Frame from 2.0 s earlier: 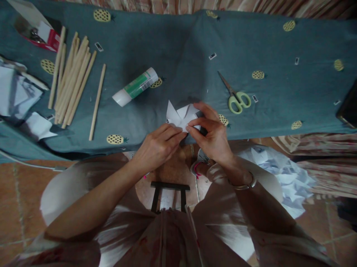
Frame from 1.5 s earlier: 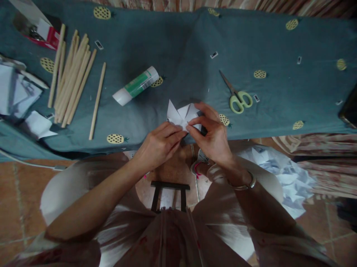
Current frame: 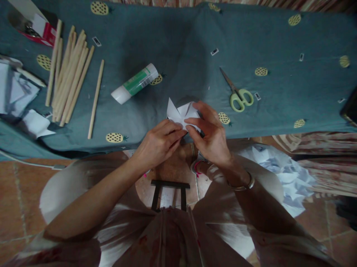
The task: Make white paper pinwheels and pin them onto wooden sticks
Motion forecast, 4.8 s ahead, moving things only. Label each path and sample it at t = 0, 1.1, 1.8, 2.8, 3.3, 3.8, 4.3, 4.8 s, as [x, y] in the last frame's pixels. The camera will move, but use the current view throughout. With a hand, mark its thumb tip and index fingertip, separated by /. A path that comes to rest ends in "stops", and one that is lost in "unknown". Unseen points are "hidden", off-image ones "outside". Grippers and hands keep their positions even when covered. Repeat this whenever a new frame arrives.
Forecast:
white paper pinwheel: [182, 118] [181, 115] [187, 117] [180, 99] [186, 98] stops
left hand: [181, 139]/[188, 135] [182, 137]/[187, 135] [182, 137]/[187, 122] [182, 101]/[180, 102] [187, 100]/[187, 101] [188, 104]/[185, 104] stops
right hand: [189, 127]/[182, 123] [190, 131]/[176, 120] [202, 114]/[200, 115] [212, 103]/[210, 92] [194, 113]/[193, 112] stops

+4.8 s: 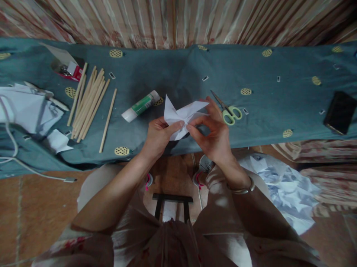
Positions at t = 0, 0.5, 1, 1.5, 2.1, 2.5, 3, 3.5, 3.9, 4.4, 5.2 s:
white paper pinwheel: [184, 119] [184, 119] [180, 112] [186, 116] [185, 118] [186, 120] [187, 120] stops
left hand: [186, 122]/[182, 121] [186, 122]/[182, 121] [181, 116]/[181, 115] [187, 119]/[186, 119] [186, 122]/[185, 121] [185, 124]/[185, 123] [186, 124]/[184, 124] [187, 124]/[186, 124] [188, 125]/[186, 124] stops
right hand: [189, 126]/[188, 128] [189, 126]/[189, 129] [194, 124]/[193, 123] [206, 108]/[201, 113] [195, 117]/[195, 117] [192, 120]/[195, 121] [193, 120]/[195, 126] [191, 120]/[194, 133] [189, 122]/[191, 131] [186, 124]/[197, 134] [187, 124]/[192, 132]

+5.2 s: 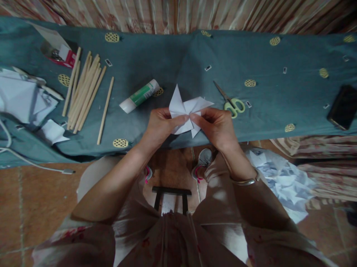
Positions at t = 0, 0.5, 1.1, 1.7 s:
white paper pinwheel: [188, 114] [186, 113] [185, 110] [177, 108]
left hand: [190, 117]/[187, 117] [186, 116]/[184, 117] [189, 114]/[185, 115] [181, 111]/[176, 111]
right hand: [188, 115]/[193, 124] [191, 111]/[195, 123] [202, 102]/[199, 115] [183, 110]/[183, 111]

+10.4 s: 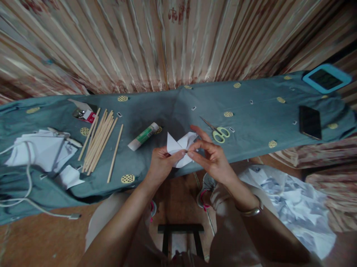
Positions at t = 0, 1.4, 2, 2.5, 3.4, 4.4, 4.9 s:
right hand: [188, 154]/[188, 155] [187, 154]/[188, 155] [187, 154]/[187, 155] [186, 152]/[187, 155] [192, 146]/[189, 138] [187, 150]/[188, 136] [186, 149]/[188, 136]

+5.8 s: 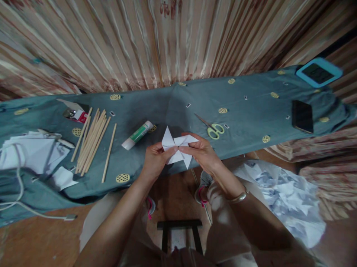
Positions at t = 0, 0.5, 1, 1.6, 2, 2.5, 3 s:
white paper pinwheel: [178, 148] [178, 148] [177, 148] [175, 145] [177, 143] [181, 142] [186, 157]
wooden stick: [109, 153] [109, 153] [109, 153] [109, 153] [108, 150] [107, 146] [155, 164]
small metal thumbtack: [178, 148] [178, 148] [177, 148] [176, 145] [179, 143] [183, 141] [190, 157]
left hand: [181, 148]/[176, 147] [182, 149]/[177, 145] [180, 151]/[175, 147] [155, 136]/[157, 137] [113, 140]/[110, 135] [112, 138]/[110, 135] [161, 157]/[162, 157]
right hand: [178, 148]/[181, 136] [178, 147]/[180, 136] [176, 148]/[177, 139] [174, 146]/[177, 141] [178, 144]/[179, 141] [182, 142]/[183, 136] [190, 160]/[189, 140]

